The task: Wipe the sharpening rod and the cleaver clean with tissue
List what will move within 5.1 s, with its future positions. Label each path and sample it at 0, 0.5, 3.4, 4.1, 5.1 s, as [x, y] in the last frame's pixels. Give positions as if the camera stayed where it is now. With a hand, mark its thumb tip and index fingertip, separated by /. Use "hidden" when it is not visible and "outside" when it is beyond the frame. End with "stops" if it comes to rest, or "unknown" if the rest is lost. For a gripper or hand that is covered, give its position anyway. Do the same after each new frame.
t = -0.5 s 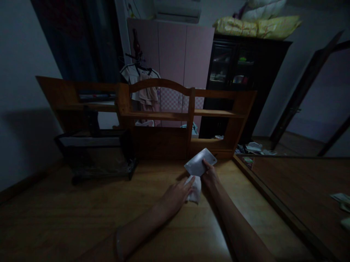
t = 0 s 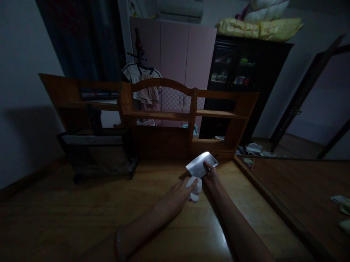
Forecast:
white tissue: [195, 188] [194, 187] [191, 179] stops
left hand: [186, 196]/[198, 180] [190, 194]/[198, 180] [190, 182]/[191, 169] [186, 183]/[192, 172] [188, 183]/[189, 174]

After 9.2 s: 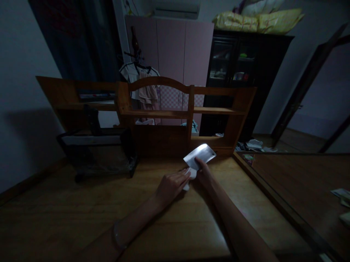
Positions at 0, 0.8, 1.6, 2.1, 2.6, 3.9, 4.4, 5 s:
steel cleaver with black handle: [197, 159] hidden [202, 162] [202, 162] [202, 163] [204, 164] stops
white tissue: [190, 176] [191, 172] [193, 173] [191, 174] [192, 172] [194, 173] [177, 170] [175, 170]
left hand: [188, 182]/[193, 174] [186, 182]/[192, 173] [187, 180]/[193, 172] [187, 181]/[193, 172] [187, 180]/[194, 171] [188, 181]/[195, 173] [177, 166]/[179, 165] [174, 164]/[177, 163]

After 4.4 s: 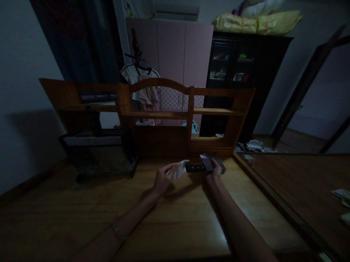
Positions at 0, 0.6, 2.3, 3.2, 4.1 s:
white tissue: [178, 170] [175, 170] [188, 172] stops
left hand: [177, 166]/[180, 165] [174, 164]/[178, 164] [186, 181]/[188, 171] [187, 182]/[189, 168] [184, 175]/[187, 165]

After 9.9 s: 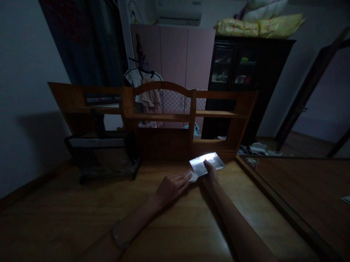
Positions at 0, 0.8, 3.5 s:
white tissue: [192, 177] [191, 175] [189, 169]

